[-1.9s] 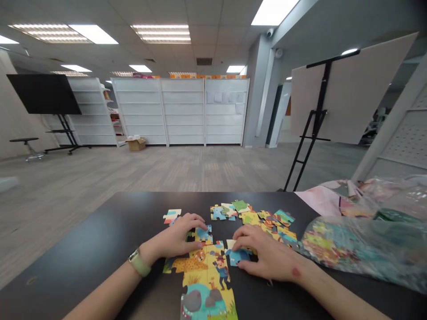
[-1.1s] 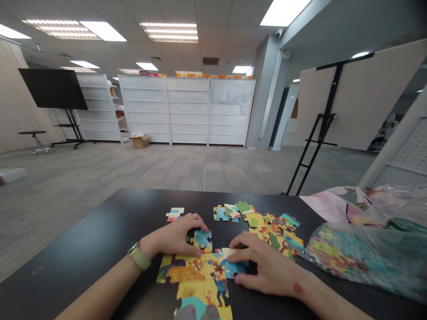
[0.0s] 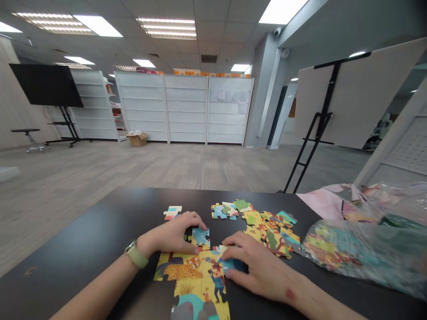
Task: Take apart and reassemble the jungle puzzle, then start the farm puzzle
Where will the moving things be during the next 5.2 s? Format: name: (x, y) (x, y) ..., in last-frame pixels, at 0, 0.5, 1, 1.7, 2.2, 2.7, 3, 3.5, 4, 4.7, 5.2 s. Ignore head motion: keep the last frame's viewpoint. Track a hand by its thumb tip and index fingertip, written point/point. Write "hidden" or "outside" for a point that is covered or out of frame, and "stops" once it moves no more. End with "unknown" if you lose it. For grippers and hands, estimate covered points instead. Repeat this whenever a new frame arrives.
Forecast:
blue and yellow elephant body puzzle piece: (200, 237) (200, 237) (205, 240) (217, 244) (218, 249) (230, 275) (234, 283) (234, 284) (237, 271) (229, 272) (229, 273)
blue and cream elephant top puzzle piece: (229, 260) (230, 259) (236, 249) (239, 248) (237, 252) (239, 237) (232, 250) (230, 254) (231, 245) (225, 244) (225, 244)
assembled jungle puzzle section: (197, 287) (197, 287) (201, 293) (203, 295) (203, 295) (203, 295) (203, 295) (202, 297) (192, 290) (185, 277) (186, 279)
left hand: (198, 256)/(207, 233) (198, 255)/(207, 232) (203, 261)/(213, 233) (213, 267)/(226, 234) (221, 273)/(224, 244) (227, 304)/(237, 249) (218, 257)/(220, 252) (220, 279)/(224, 258) (212, 292)/(221, 237) (202, 271)/(209, 230) (218, 286)/(228, 264)
right hand: (229, 273)/(222, 264) (230, 274)/(221, 269) (236, 260)/(230, 252) (238, 261)/(230, 243) (236, 266)/(229, 253) (237, 244)/(235, 235) (240, 253)/(229, 247) (239, 264)/(230, 258) (236, 267)/(231, 245) (237, 273)/(230, 238) (237, 279)/(228, 244)

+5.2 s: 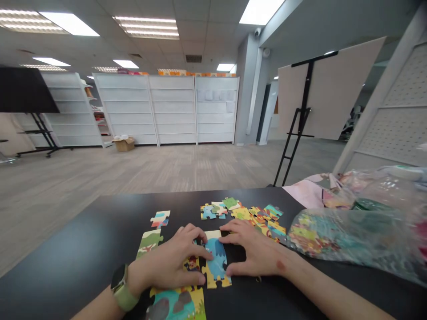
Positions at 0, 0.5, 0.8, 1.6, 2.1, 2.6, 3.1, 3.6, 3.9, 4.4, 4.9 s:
blue and yellow elephant body puzzle piece: (218, 273) (219, 273) (218, 271) (219, 273) (219, 273) (219, 268) (217, 256) (219, 268) stops
blue and cream elephant top puzzle piece: (214, 244) (214, 244) (214, 244) (215, 244) (215, 244) (214, 241) (213, 234) (212, 241) (212, 241) (209, 242) (208, 240)
assembled jungle puzzle section: (174, 287) (174, 287) (174, 287) (174, 287) (174, 287) (174, 287) (175, 305) stops
left hand: (206, 288)/(216, 265) (200, 259)/(210, 248) (189, 236)/(196, 234) (194, 250)/(204, 247) (189, 250)/(191, 235) (188, 279)/(187, 254) (194, 292)/(189, 264) (194, 287)/(189, 262) (194, 288)/(189, 261) (196, 288)/(190, 261) (196, 279)/(192, 253)
right hand: (225, 279)/(217, 243) (220, 287)/(212, 246) (218, 286)/(215, 249) (245, 228)/(237, 212) (238, 247)/(229, 224) (223, 297)/(212, 243) (221, 277)/(213, 238) (222, 297)/(210, 248) (220, 286)/(212, 262) (218, 288)/(209, 268) (224, 277)/(208, 260)

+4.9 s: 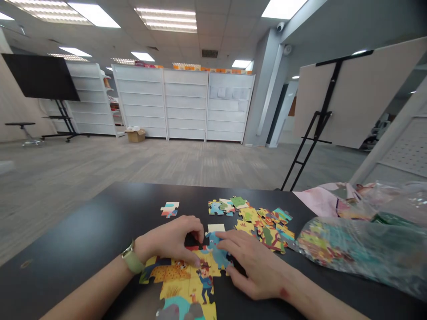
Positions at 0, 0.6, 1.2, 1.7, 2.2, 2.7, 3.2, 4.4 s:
light blue baby elephant puzzle piece: (216, 207) (216, 207) (202, 215) (195, 215) (201, 220) (242, 255) (239, 259) (226, 235)
left hand: (203, 269)/(200, 245) (198, 232)/(209, 224) (202, 226)/(203, 219) (198, 221)/(197, 216) (193, 215)/(201, 213) (211, 248)/(224, 244) (214, 266)/(225, 258) (203, 275)/(220, 262)
right hand: (230, 272)/(215, 253) (237, 235)/(230, 213) (241, 225)/(232, 216) (241, 228)/(231, 219) (235, 231)/(228, 224) (241, 281)/(238, 254) (239, 288)/(237, 263) (252, 244)/(244, 226)

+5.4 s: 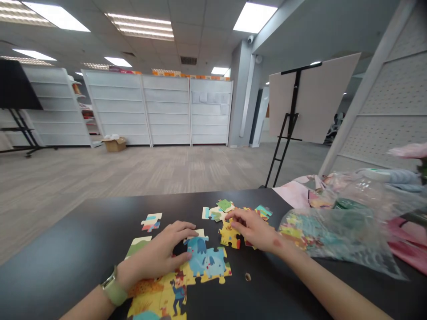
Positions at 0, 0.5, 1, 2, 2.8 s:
yellow puzzle piece with plants and red edge: (231, 234) (214, 258) (199, 266) (207, 275) (207, 275)
left hand: (190, 254)/(200, 237) (185, 249)/(190, 229) (190, 246)/(195, 232) (194, 257)/(197, 234) (189, 257)/(197, 237)
right hand: (233, 222)/(225, 222) (217, 244)/(216, 240) (211, 273)/(207, 259) (218, 252)/(206, 248) (252, 224)/(238, 209)

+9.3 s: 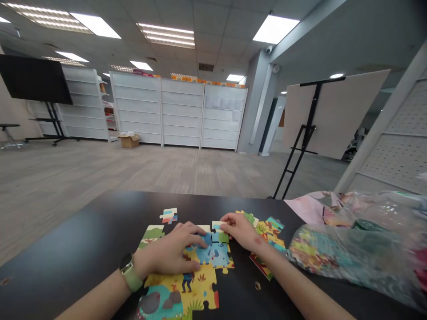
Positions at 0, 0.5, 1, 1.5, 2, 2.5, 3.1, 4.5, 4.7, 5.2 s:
green treetop puzzle piece: (248, 218) (248, 218) (248, 218) (249, 218) (209, 236) (196, 230) (178, 227) (232, 219) (230, 234) (223, 240)
left hand: (198, 271)/(208, 252) (199, 270)/(209, 250) (197, 269)/(208, 251) (200, 265)/(210, 247) (201, 230)/(206, 215) (191, 228)/(191, 224) (176, 224)/(173, 220) (201, 277)/(211, 244) (190, 273)/(198, 245) (190, 270)/(196, 244)
right hand: (220, 225)/(219, 225) (220, 228)/(219, 228) (243, 208)/(234, 206) (250, 226)/(245, 213) (219, 247)/(204, 225) (217, 238)/(207, 232) (219, 234)/(213, 233) (237, 217)/(230, 207) (232, 230)/(231, 226) (223, 235)/(226, 233)

